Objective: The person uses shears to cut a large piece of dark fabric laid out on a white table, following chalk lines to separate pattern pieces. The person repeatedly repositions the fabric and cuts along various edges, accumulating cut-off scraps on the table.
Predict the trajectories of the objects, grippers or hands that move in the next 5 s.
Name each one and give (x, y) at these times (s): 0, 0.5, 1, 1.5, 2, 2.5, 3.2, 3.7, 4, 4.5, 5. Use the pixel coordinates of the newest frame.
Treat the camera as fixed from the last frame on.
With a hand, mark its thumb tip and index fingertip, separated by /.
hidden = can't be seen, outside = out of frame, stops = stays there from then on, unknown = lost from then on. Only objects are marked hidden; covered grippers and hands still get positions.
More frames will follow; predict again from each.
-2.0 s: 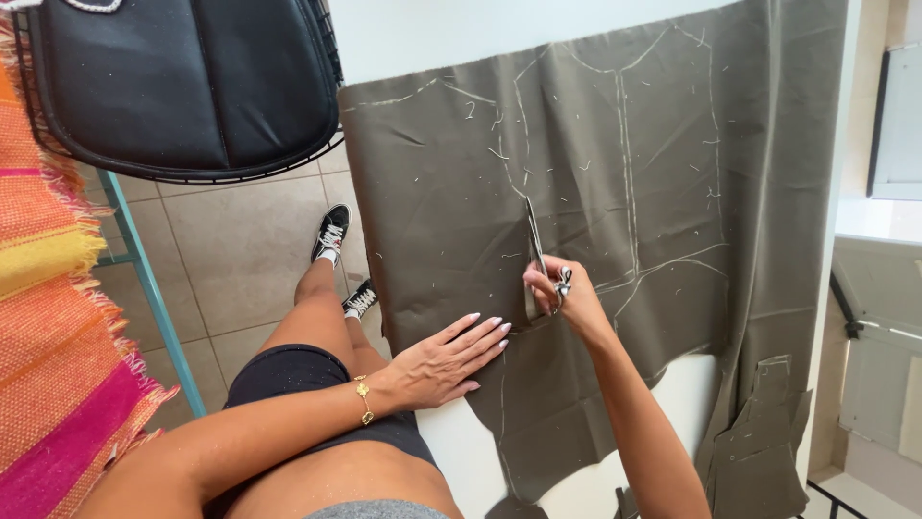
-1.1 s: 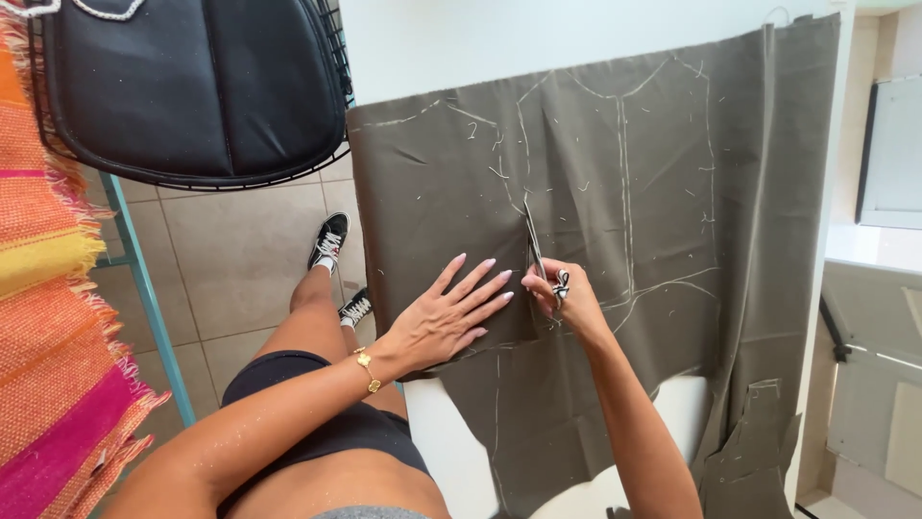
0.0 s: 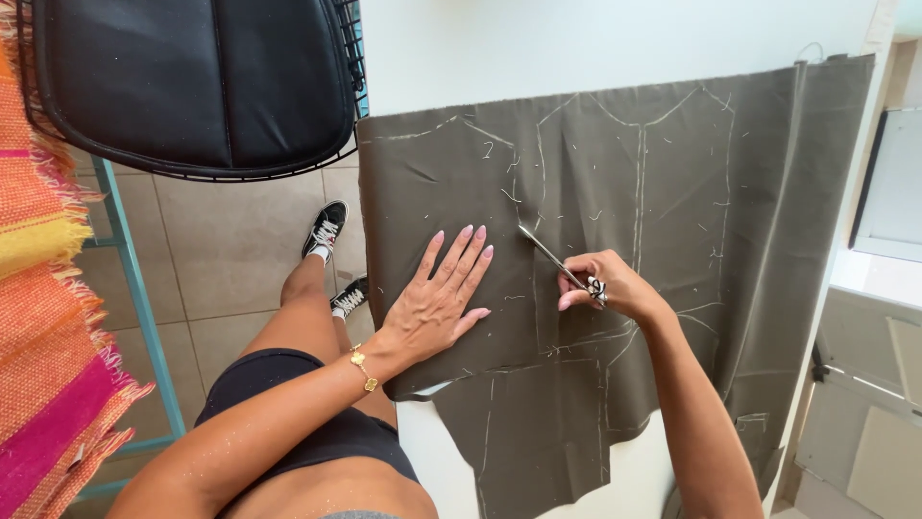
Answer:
metal shears: (563, 268) (555, 270) (545, 267) (539, 262) (535, 249) (525, 233) (519, 216) (517, 197) (518, 190) (521, 166) (519, 153)
right hand: (557, 310)/(565, 296) (539, 306)/(549, 297) (526, 295)/(539, 295) (520, 285)/(530, 291) (512, 271)/(523, 281) (500, 250)/(508, 265) (493, 227)/(497, 245) (493, 208)/(496, 227) (489, 199)/(495, 221) (493, 177)/(497, 200) (492, 161)/(501, 188)

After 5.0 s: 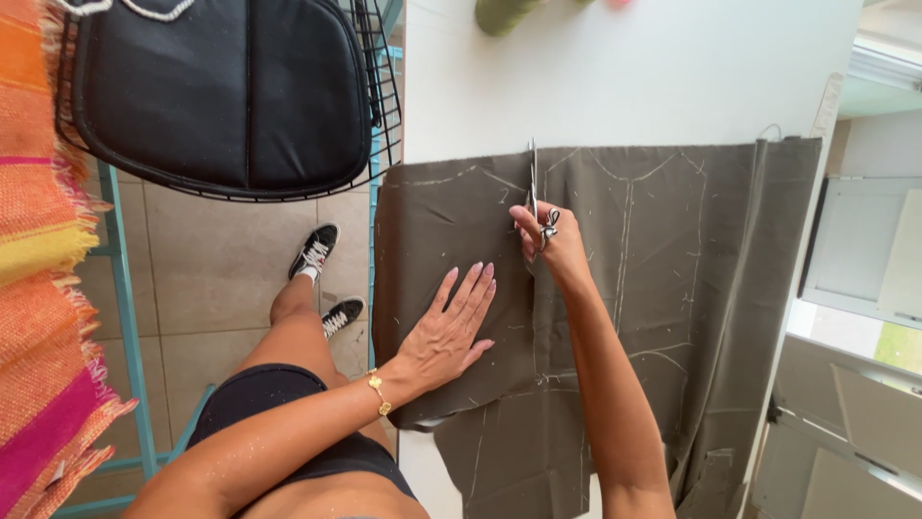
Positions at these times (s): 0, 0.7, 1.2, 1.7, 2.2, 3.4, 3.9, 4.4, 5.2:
metal shears: (534, 199) (550, 198) (501, 437) (737, 447) (584, 505) (390, 448) (391, 418) (396, 412) (393, 404)
large dark olive fabric: (638, 320) (638, 320) (652, 342) (710, 342) (688, 355) stops
dark olive pattern piece marked 2: (455, 280) (455, 280) (457, 259) (466, 276) (487, 310) (529, 340) (530, 330) (527, 330) (521, 326)
left hand: (491, 340)/(495, 281) (495, 341)/(495, 282) (492, 317)/(499, 256) (498, 327)/(504, 271) (572, 338)/(567, 288) (395, 371)/(391, 368) (394, 367)/(390, 365) stops
right hand: (510, 205)/(515, 228) (527, 201)/(523, 223) (492, 415)/(531, 399) (734, 421)/(745, 429) (588, 481)/(604, 484) (373, 459)/(364, 459) (365, 425)/(364, 434) (371, 420)/(367, 431) (368, 411)/(366, 432)

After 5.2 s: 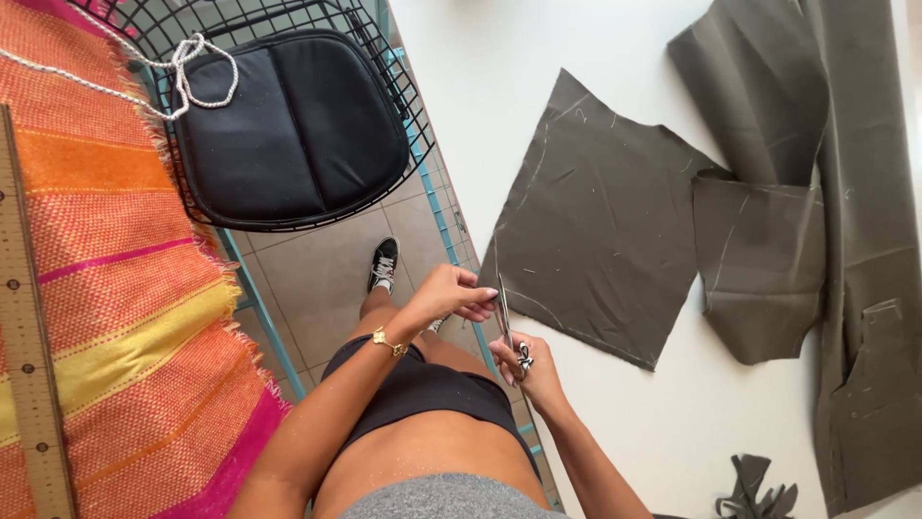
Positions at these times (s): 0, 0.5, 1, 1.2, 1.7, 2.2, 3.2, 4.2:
metal shears: (509, 329) (508, 318) (505, 299) (504, 297) (503, 282) (503, 274) outside (558, 403)
dark olive pattern piece marked 2: (602, 223) (593, 224) (589, 226) (589, 226) (590, 227) (590, 226) (619, 233) (633, 248)
small triangular fabric scrap: hidden hidden hidden hidden (491, 270) (491, 264) (689, 511) (685, 497)
left hand: (492, 296)/(492, 297) (490, 295)/(490, 296) (488, 295)/(489, 293) (486, 295)/(489, 292) (487, 297)/(490, 294) (486, 296)/(491, 292) (595, 282)/(628, 267) (533, 305)/(523, 283)
right hand: (489, 340)/(494, 359) (488, 328)/(495, 350) (485, 313)/(492, 335) (485, 310)/(493, 334) (482, 293)/(491, 318) (482, 286)/(493, 309) (707, 518)/outside (545, 418)/(542, 418)

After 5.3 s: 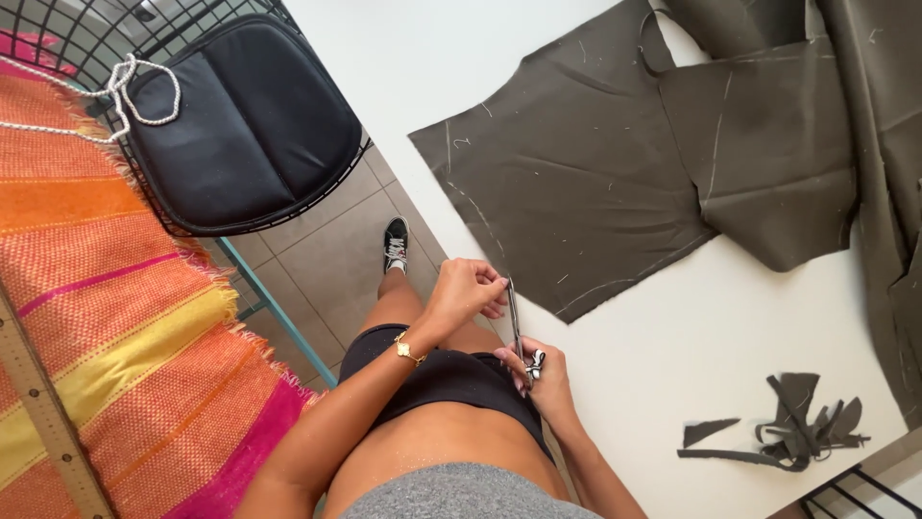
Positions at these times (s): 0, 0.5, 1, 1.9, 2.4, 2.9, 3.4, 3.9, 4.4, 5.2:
metal shears: (519, 337) (522, 326) (521, 316) (524, 298) (518, 287) (510, 273) (505, 260) (502, 244) (496, 230) (485, 211)
left hand: (504, 286)/(505, 291) (502, 287)/(503, 292) (500, 288)/(503, 293) (494, 289)/(499, 294) (491, 290)/(489, 295) (490, 293)/(485, 301) (488, 293)/(485, 297) stops
right hand: (497, 349)/(503, 363) (499, 342)/(506, 355) (503, 337)/(510, 348) (508, 323)/(522, 332) (505, 314)/(518, 322) (496, 302)/(509, 310) (491, 286)/(506, 295) (494, 274)/(509, 282) (488, 262)/(504, 267) (482, 248)/(500, 245)

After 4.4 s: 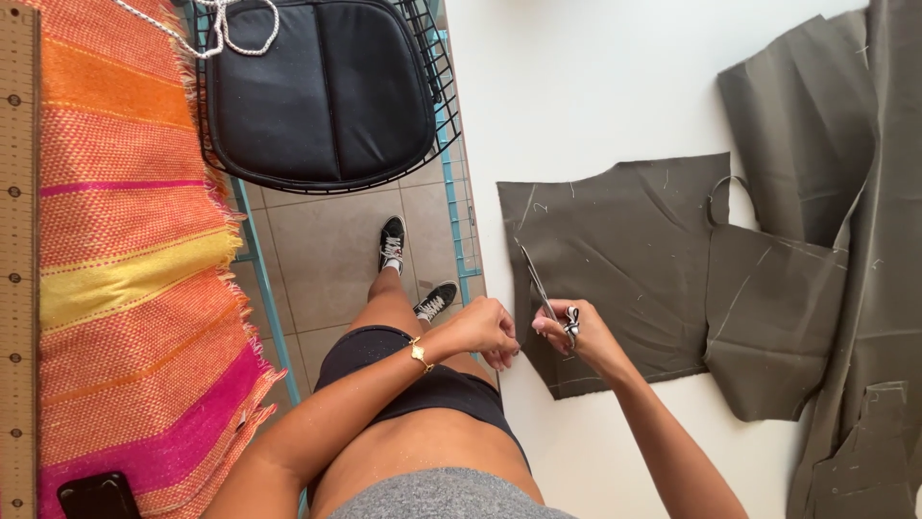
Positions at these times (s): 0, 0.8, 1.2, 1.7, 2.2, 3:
metal shears: (547, 300) (546, 280) (542, 268) (536, 262) (542, 258) outside
narrow curved fabric scrap: hidden hidden hidden (510, 278) (509, 287) outside
left hand: (511, 352)/(513, 356) (513, 350)/(513, 352) (513, 350)/(512, 355) (511, 349)/(511, 355) (518, 376)/(515, 379) (620, 469)/(634, 478)
right hand: (530, 325)/(542, 335) (530, 311)/(547, 314) (530, 302)/(545, 304) (524, 292)/(540, 294) (530, 293)/(542, 296) outside

